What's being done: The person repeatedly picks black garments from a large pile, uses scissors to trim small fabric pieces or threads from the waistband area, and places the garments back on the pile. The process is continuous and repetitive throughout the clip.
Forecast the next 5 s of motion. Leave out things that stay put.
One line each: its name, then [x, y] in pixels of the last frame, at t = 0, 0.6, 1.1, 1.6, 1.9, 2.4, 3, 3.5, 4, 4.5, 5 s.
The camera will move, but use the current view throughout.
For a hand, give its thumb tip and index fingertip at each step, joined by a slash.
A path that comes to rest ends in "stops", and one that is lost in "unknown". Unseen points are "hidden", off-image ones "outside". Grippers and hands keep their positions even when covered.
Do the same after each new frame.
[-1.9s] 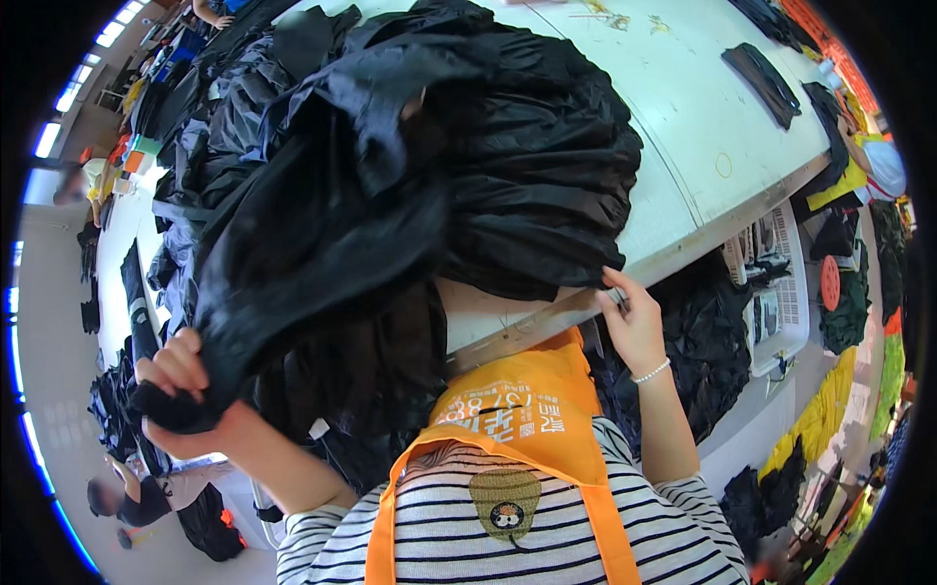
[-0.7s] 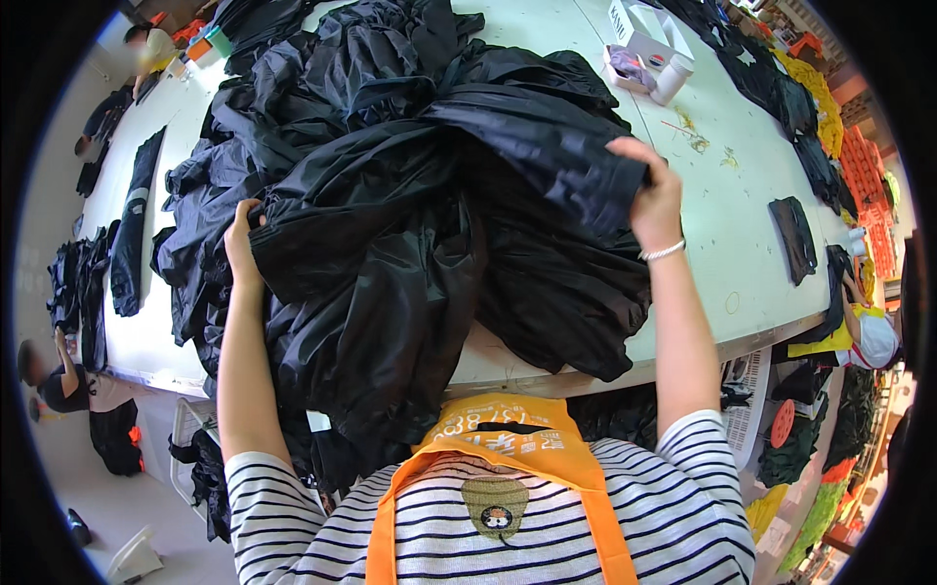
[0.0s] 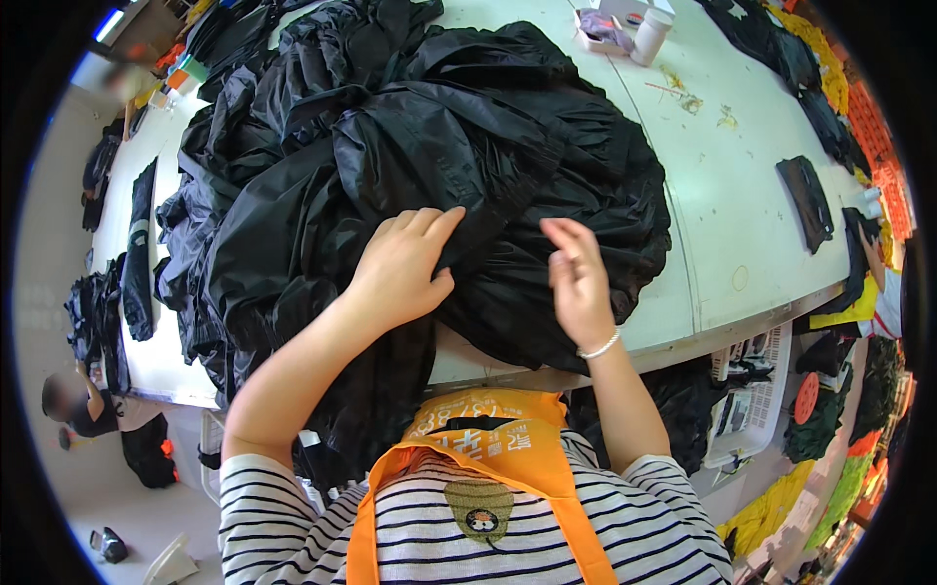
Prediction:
black elastic-waist garment: [403, 168] [403, 170] [412, 157] [399, 156] [392, 160] [393, 168] [392, 163] [392, 163] [390, 164] [384, 166] [348, 176]
small thread snips: [539, 229] [552, 207] [573, 164] [551, 169] [538, 172] [553, 160] [529, 173] [510, 183] [523, 187] [538, 187] [483, 219]
left hand: [442, 269]/[460, 208] [445, 256]/[458, 209] [502, 195]/[502, 161] [496, 192]/[486, 176] [492, 190]/[482, 179] [483, 190]/[477, 187] [477, 190]/[476, 188] [479, 195]/[477, 187] [481, 193]/[479, 186] [484, 196]/[482, 181] [390, 244]/[393, 209]
right hand: [551, 258]/[541, 226] [512, 202]/[520, 230] [543, 150]/[536, 179] [512, 166]/[517, 160] [503, 175]/[507, 169] [512, 171]/[512, 171] [529, 176]/[532, 180] [508, 190]/[517, 187] [508, 194]/[519, 179] [500, 200]/[505, 173] [470, 219]/[451, 209]

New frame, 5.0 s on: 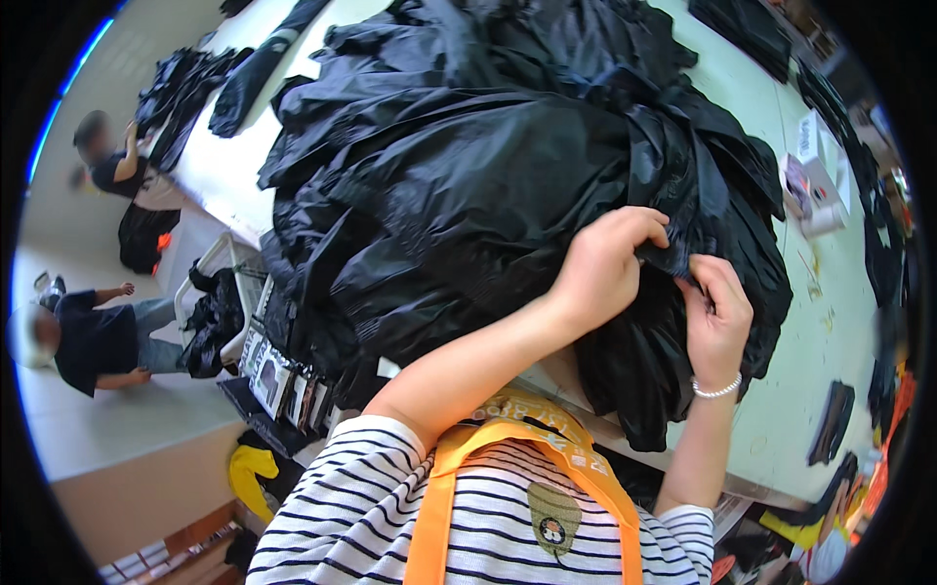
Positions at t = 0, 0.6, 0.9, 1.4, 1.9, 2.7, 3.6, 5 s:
black elastic-waist garment: [630, 168] [574, 145] [596, 153] [568, 151] [575, 172] [625, 177] [613, 171] [614, 182]
small thread snips: [704, 297] [638, 169] [663, 196] [698, 239] [725, 279] hidden [708, 301] [639, 262]
left hand: [624, 254]/[658, 234] [575, 208]/[594, 211] [586, 219]/[602, 216] [651, 273]/[656, 258] [658, 288]/[656, 274] [616, 272]/[621, 265] [603, 253]/[617, 253] [609, 268]/[618, 263]
right hand: [690, 286]/[691, 271] [623, 168]/[626, 152] [643, 244]/[650, 212] [664, 253]/[659, 227] [691, 270]/[701, 246] [638, 254]/[647, 255] [674, 283]/[695, 267] [631, 269]/[645, 260]

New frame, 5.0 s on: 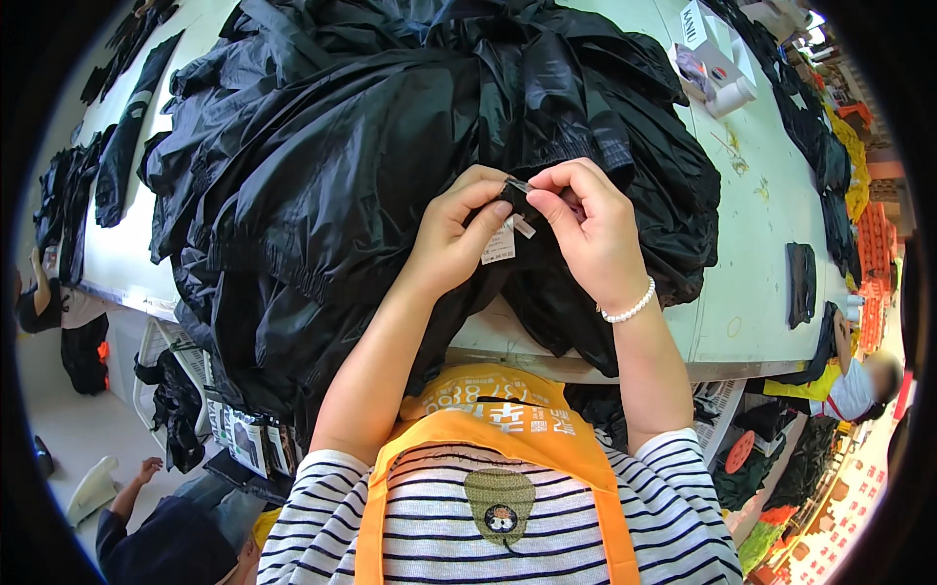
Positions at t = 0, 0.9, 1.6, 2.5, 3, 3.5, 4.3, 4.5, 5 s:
black elastic-waist garment: [483, 117] [483, 110] [485, 109] [479, 116] [483, 116] [381, 24] [343, 42] stops
small thread snips: [536, 192] hidden hidden [536, 204] [639, 215] [614, 258] hidden hidden hidden
left hand: [506, 209]/[515, 200] [510, 212]/[518, 201] [506, 214]/[515, 202] [505, 212]/[514, 204] [495, 208]/[508, 195] [214, 43]/[218, 42] [139, 299]/[134, 301] [191, 371]/[180, 361] [199, 345]/[193, 343]
right hand: [530, 202]/[542, 188] [525, 185]/[537, 185] [524, 219]/[535, 194] [528, 215]/[541, 196] [603, 203]/[630, 173] [605, 251]/[629, 219] [686, 291]/[683, 271] [647, 237]/[650, 211] [627, 250]/[623, 228]

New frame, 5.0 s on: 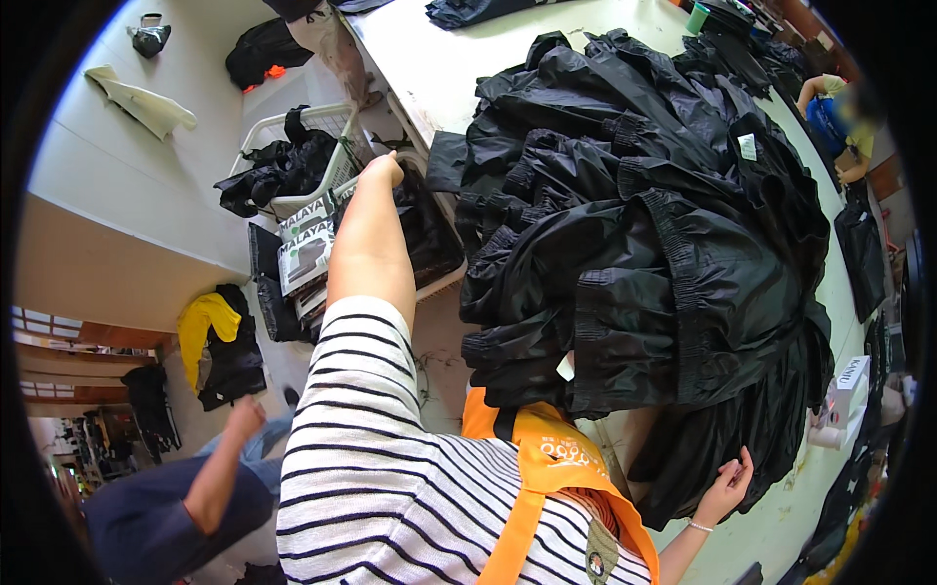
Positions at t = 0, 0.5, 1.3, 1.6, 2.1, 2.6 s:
small thread snips: hidden hidden hidden [688, 532] [654, 558] [690, 548]
black elastic-waist garment: [717, 439] [717, 439] [717, 439] [717, 439] [699, 478] [682, 478]
left hand: [399, 171]/[391, 162] [398, 173]/[390, 163] [702, 355]/[750, 331] [648, 498]/[689, 481] [642, 496]/[654, 505] [613, 471]/[627, 474]
right hand: [736, 461]/[744, 448] [724, 453]/[729, 441] [709, 473]/[714, 465] [697, 520]/[700, 512] [659, 543]/[663, 530] [685, 535]/[709, 522]

